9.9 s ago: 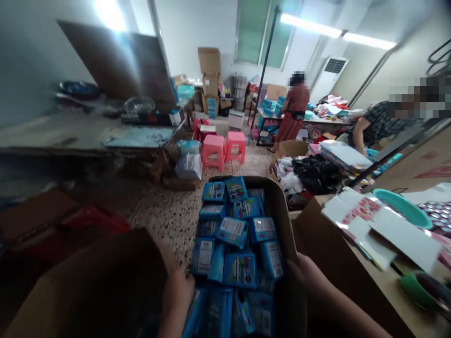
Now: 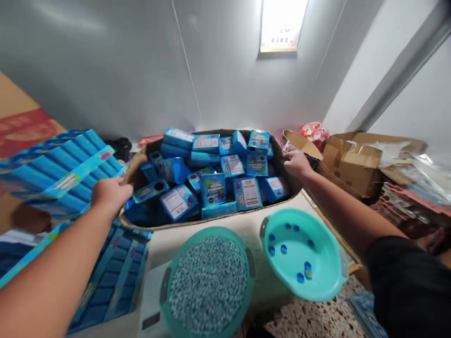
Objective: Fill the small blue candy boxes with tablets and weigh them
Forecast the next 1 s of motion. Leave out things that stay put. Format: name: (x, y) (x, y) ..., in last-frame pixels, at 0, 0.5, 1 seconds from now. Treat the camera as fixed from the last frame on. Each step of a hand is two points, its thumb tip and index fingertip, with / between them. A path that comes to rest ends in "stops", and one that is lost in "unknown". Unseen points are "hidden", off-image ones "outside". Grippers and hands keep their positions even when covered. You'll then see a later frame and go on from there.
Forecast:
brown cardboard carton of blue candy boxes: (208, 178) (208, 194) (213, 194)
right hand: (285, 163)/(283, 163) (255, 176)/(254, 177) (252, 179)/(252, 181)

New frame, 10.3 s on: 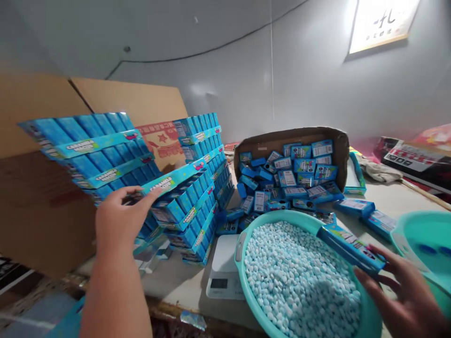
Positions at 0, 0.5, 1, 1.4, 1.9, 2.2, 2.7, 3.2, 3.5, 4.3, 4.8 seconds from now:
empty turquoise display tray: (169, 179) (167, 174) (178, 180) (207, 174) stops
small blue candy box with round opening: hidden (335, 250) (332, 251) (297, 248) (289, 234) (284, 227) (279, 219) (276, 220) (278, 223) (276, 226) (279, 233)
handful of blue and white tablets: hidden hidden hidden hidden hidden hidden hidden hidden hidden (288, 229) (280, 208)
left hand: (159, 189)/(143, 190) (163, 184)/(147, 187) (176, 192)/(164, 190) (291, 269)/(283, 219) unknown

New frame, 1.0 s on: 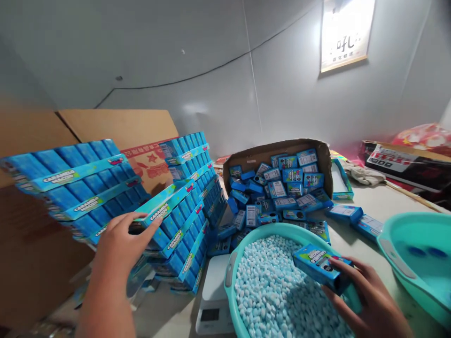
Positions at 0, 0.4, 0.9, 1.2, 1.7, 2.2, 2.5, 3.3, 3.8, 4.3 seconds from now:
empty turquoise display tray: (162, 204) (190, 191) stops
small blue candy box with round opening: (321, 267) (284, 268) (277, 252) (273, 244) (268, 235) (266, 237) (268, 240) (266, 244) (270, 251) (270, 250)
handful of blue and white tablets: hidden hidden hidden hidden hidden hidden hidden (275, 247) (266, 224) (268, 222)
left hand: (159, 218)/(146, 216) (279, 293)/(268, 237) unknown
right hand: (329, 287)/(330, 263) (290, 281)/(292, 252) (279, 327)/(264, 261) (284, 298)/(275, 272) (280, 293)/(279, 253) unknown

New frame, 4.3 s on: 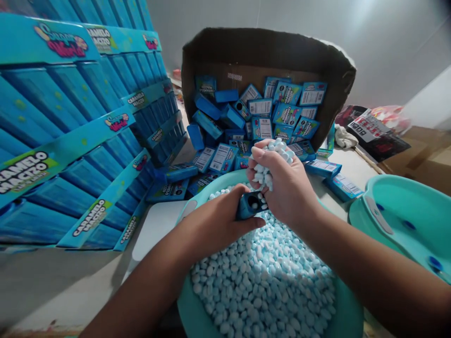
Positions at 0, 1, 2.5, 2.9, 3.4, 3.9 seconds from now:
handful of blue and white tablets: (271, 163) (267, 177) (261, 187) hidden hidden hidden
left hand: (263, 222)/(254, 197) (263, 226)/(258, 201) (262, 221)/(262, 192) (257, 212)/(243, 189) (256, 210)/(243, 178) (252, 203)/(239, 168)
right hand: (254, 149)/(260, 151) (252, 162)/(262, 163) (267, 160)/(257, 155) (272, 158)/(266, 158) (257, 172)/(266, 176) (266, 167)/(257, 165)

